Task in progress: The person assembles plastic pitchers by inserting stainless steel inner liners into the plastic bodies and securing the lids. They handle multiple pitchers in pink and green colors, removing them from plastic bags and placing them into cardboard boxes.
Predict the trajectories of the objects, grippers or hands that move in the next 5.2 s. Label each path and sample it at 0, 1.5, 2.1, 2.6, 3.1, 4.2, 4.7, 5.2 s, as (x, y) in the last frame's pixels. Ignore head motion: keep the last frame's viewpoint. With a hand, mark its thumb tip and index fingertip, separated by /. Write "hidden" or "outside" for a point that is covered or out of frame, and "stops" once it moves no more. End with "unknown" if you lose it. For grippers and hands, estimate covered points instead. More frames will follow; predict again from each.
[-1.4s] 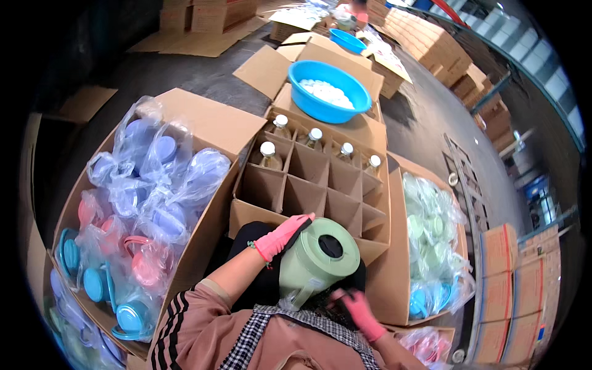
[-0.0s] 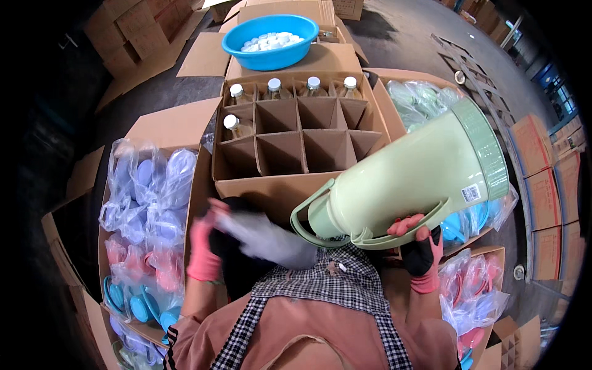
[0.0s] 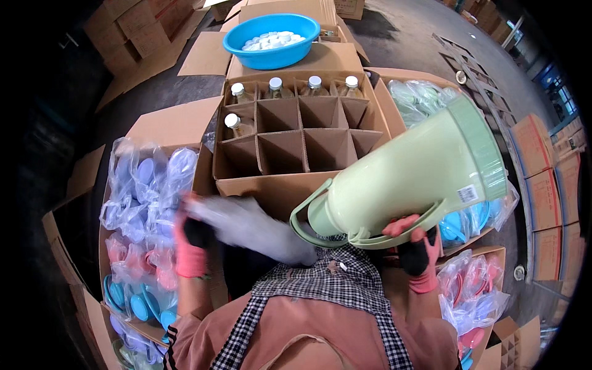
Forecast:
green plastic pitcher: (405, 179) (305, 210) (279, 213) (279, 213) (279, 213) (373, 178) (366, 172) (439, 246)
clear plastic bag: (252, 229) (244, 148) (206, 190) (208, 168) (267, 120) (349, 126) (340, 152) (414, 215)
left hand: (190, 210)/(197, 199) (204, 218)/(203, 215) (312, 291)/(320, 297) (199, 158)/(200, 130) (252, 161)/(267, 154) (278, 253)/(292, 248) (275, 261)/(266, 235) (275, 217)/(289, 203)
right hand: (414, 235)/(399, 233) (330, 250)/(322, 265) (300, 253)/(295, 228) (303, 299)/(286, 280) (357, 163)/(354, 166) (378, 217)/(385, 200) (357, 212)/(355, 207) (397, 258)/(391, 252)

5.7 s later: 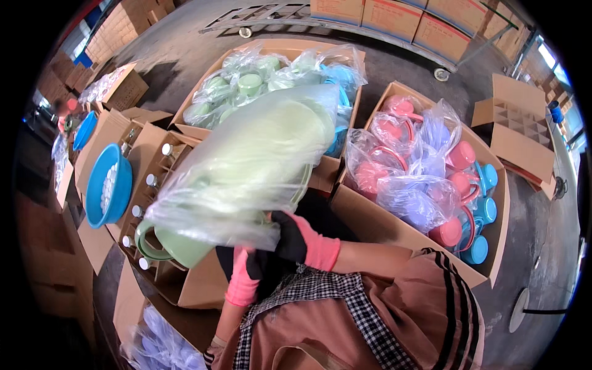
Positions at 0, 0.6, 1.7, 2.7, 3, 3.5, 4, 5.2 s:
green plastic pitcher: (240, 176) (270, 166) (257, 172) (256, 173) (305, 137) (385, 143) (377, 178) (368, 176)
clear plastic bag: (245, 166) (271, 164) (265, 166) (266, 172) (315, 142) (381, 176) (384, 193) (384, 193)
pink plastic pitcher: (372, 178) (372, 178) (366, 180) (472, 133) (488, 151) (476, 156) (462, 156) (395, 124)
clear plastic bag: (368, 162) (368, 162) (364, 162) (475, 137) (491, 156) (479, 160) (465, 161) (390, 128)
round dark pink pitcher lid: hidden hidden hidden (405, 99) (456, 107) (442, 103) (432, 97) (440, 90)
left hand: (256, 249)/(260, 230) (266, 231)/(250, 214) (247, 236)/(225, 222) (213, 229)/(201, 211) (230, 174)/(231, 158) (361, 160)/(347, 156) (368, 184)/(358, 178) (380, 158)/(384, 157)
right hand: (269, 222)/(261, 214) (396, 192)/(406, 177) (389, 173)/(402, 167) (529, 190)/(536, 182) (500, 214)/(508, 211) (495, 218)/(499, 210) (468, 224)/(479, 215) (369, 189)/(373, 161)

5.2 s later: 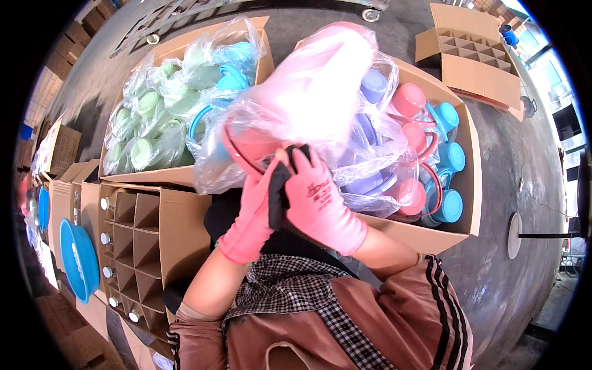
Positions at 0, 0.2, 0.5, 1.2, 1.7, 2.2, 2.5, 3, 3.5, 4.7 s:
pink plastic pitcher: (301, 102) (245, 113) (174, 176) (138, 207) (142, 212) (143, 270) (173, 352) (190, 326) (202, 289) (158, 310)
clear plastic bag: (291, 111) (232, 122) (161, 191) (129, 226) (132, 234) (135, 284) (153, 358) (169, 327) (209, 311) (192, 314)
bagged purple pitcher: (365, 188) (365, 188) (365, 188) (394, 159) (371, 186) (340, 174) stops
round dark pink pitcher lid: (352, 39) (339, 67) (283, 98) (192, 129) (195, 135) (205, 178) hidden hidden hidden hidden
left hand: (282, 162)/(290, 155) (194, 188)/(183, 166) (102, 289)/(91, 274) (100, 315)/(86, 307) (102, 322)/(87, 317) outside outside outside (214, 318)/(206, 312) (213, 308)/(203, 296)
right hand: (286, 196)/(281, 161) (316, 218)/(314, 186) (383, 201)/(386, 181) (465, 146)/(467, 129) (408, 179)/(402, 174) (298, 219)/(277, 167) (149, 298)/(144, 300) (186, 276)/(185, 276) (192, 288)/(176, 276) (127, 324)/(90, 315)

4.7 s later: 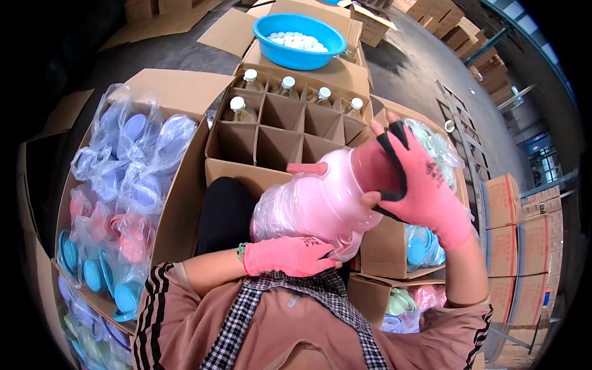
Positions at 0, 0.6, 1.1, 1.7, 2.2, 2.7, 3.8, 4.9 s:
pink plastic pitcher: (319, 199) (326, 200) (337, 182) (323, 106) (308, 204) (306, 207) (298, 199) (298, 199)
clear plastic bag: (282, 220) (286, 216) (281, 216) (282, 230) (260, 241) stops
round dark pink pitcher lid: hidden hidden hidden (341, 16) (328, 165) (325, 158) (291, 106) (215, 105)
left hand: (322, 266)/(330, 254) (311, 268)/(320, 250) (266, 245)/(275, 235) (273, 283)/(278, 264) (272, 261)/(272, 240) (315, 190)/(313, 152) (279, 120)/(283, 113) (221, 123)/(227, 111)
right hand: (371, 198)/(383, 129) (389, 203)/(412, 138) (356, 227)/(350, 207) (346, 177)/(348, 168) (285, 265)/(286, 259) (363, 157)/(349, 151) (302, 120)/(300, 84) (239, 112)/(242, 101)

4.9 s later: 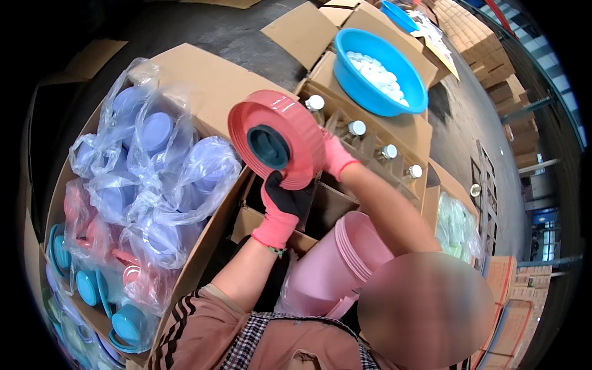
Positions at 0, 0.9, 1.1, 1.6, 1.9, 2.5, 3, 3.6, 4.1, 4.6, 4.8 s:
pink plastic pitcher: (333, 268) (333, 268) (333, 268) (332, 278) (342, 294) (332, 290) (328, 303) (328, 300) (332, 293) (328, 285) (332, 283)
round dark pink pitcher lid: (276, 141) (256, 170) (304, 165) (291, 214) (305, 252) (373, 256) (377, 284) (376, 276) (364, 263) (357, 255) (361, 256)
shiny steel inner liner: hidden (404, 152) (414, 192) (378, 244) (363, 269) (361, 286) hidden hidden hidden hidden hidden
left hand: (279, 170)/(289, 154) (325, 160)/(344, 158) (348, 175)/(370, 177) (337, 216)/(354, 211) (344, 243)/(367, 252) (364, 259)/(370, 223) (331, 310)/(365, 273) (335, 305)/(360, 288) (358, 274)/(356, 243) (355, 232)/(355, 219) (359, 259)/(363, 233)
right hand: (299, 150)/(303, 135) (418, 262)/(434, 230) (427, 250)/(420, 220) (389, 274)/(396, 242) (373, 294)/(372, 260) (414, 259)/(401, 245) (370, 328)/(398, 295) (371, 313)/(388, 300) (418, 251)/(400, 235) (375, 281)/(390, 265) (403, 254)/(397, 244)

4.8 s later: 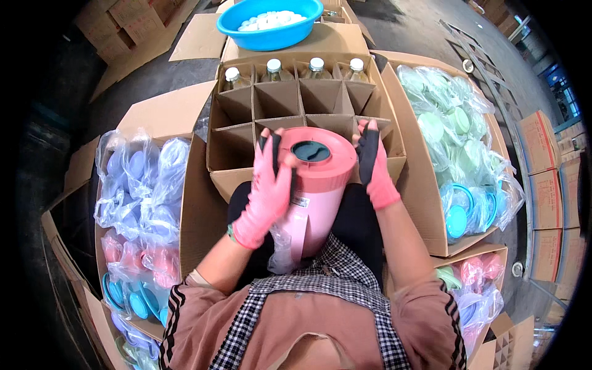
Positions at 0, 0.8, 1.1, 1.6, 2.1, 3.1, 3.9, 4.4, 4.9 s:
pink plastic pitcher: (308, 199) (303, 206) (307, 209) (311, 204) (335, 201) (308, 195) (311, 206) stops
clear plastic bag: (280, 252) (280, 252) (280, 252) (280, 252) (291, 235) (121, 103) (264, 174) (222, 112) (305, 103)
round dark pink pitcher lid: (313, 157) (325, 174) (329, 176) (331, 172) (359, 160) (312, 155) (345, 149) stops
left hand: (283, 153)/(277, 131) (276, 144)/(306, 144) (291, 145)/(313, 145) (286, 143)/(308, 147) (289, 266)/(289, 242) (135, 187)/(139, 185) (251, 189)/(237, 156) (151, 108)/(175, 85) (254, 142)/(260, 134)
right hand: (358, 133)/(351, 130) (320, 160)/(332, 168) (335, 180)/(335, 174) (363, 218)/(360, 212) (336, 242)/(329, 245) (312, 252)/(312, 248) (287, 303)/(272, 283) (350, 202)/(355, 195) (372, 178)/(368, 172)

